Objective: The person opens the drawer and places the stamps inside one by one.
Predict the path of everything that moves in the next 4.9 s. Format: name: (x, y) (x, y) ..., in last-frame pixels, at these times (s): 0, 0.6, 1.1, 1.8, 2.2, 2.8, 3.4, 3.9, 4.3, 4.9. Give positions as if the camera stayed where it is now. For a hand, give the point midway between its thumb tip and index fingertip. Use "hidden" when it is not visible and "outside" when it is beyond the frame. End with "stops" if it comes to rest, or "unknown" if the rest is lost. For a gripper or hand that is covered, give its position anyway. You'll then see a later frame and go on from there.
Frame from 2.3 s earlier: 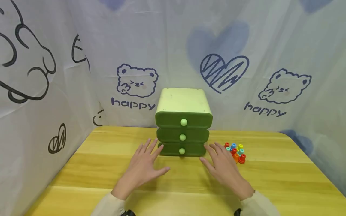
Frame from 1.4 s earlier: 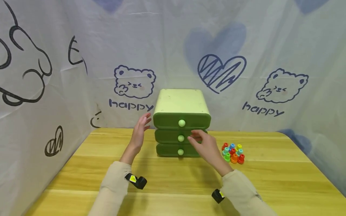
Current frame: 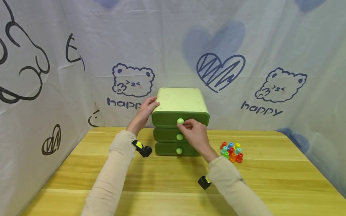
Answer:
green top drawer: (181, 119) (181, 119) (181, 119) (181, 123) (181, 125) (181, 128) (181, 132) (181, 135) (181, 139) (181, 144)
right hand: (178, 124) (178, 124) (178, 125) (179, 129) (179, 132) (179, 137) (180, 140) (180, 145) (179, 150) (179, 155)

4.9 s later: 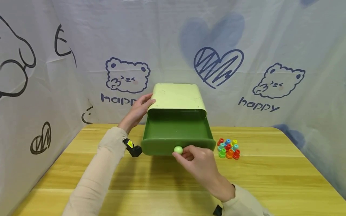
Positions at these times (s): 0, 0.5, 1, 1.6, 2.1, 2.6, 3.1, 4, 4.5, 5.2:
right hand: (176, 154) (176, 156) (180, 158) (212, 137) (216, 137) (227, 139) (233, 143) (233, 149) (231, 151) (232, 146)

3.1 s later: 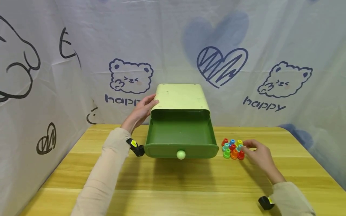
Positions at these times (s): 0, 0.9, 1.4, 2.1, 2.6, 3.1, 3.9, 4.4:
red stamp: (241, 155) (241, 155) (241, 155) (242, 151) (235, 142) (229, 134) (223, 122) (219, 115)
right hand: (238, 143) (237, 150) (236, 152) (237, 147) (230, 139) (224, 131) (219, 121) (216, 115)

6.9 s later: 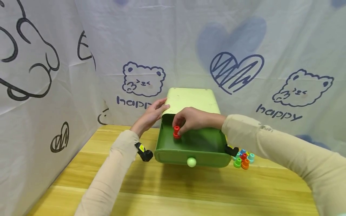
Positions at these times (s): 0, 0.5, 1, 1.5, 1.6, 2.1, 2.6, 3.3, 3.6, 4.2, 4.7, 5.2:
right hand: (175, 131) (174, 133) (174, 133) (183, 126) (186, 125) (211, 111) (225, 115) (235, 136) (240, 144) (243, 153) (242, 157) (241, 161)

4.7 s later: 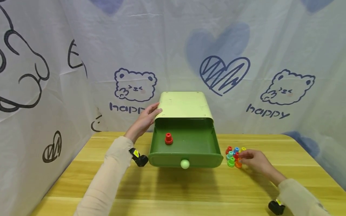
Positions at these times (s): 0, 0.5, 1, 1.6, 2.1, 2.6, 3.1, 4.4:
orange stamp: (238, 163) (238, 164) (240, 167) (240, 157) (236, 147) (232, 137) (228, 128) (203, 121)
right hand: (235, 156) (234, 160) (233, 163) (234, 154) (229, 144) (225, 134) (221, 126) (199, 119)

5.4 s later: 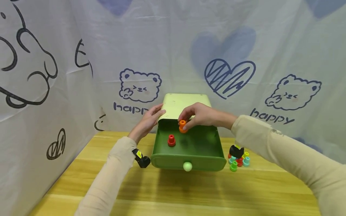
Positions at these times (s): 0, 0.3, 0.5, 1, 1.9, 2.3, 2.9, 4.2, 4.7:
orange stamp: (183, 127) (182, 132) (183, 133) (186, 139) (182, 140) stops
right hand: (179, 125) (179, 130) (180, 132) (183, 138) (179, 136) (185, 132) (210, 126) (231, 153) (231, 160)

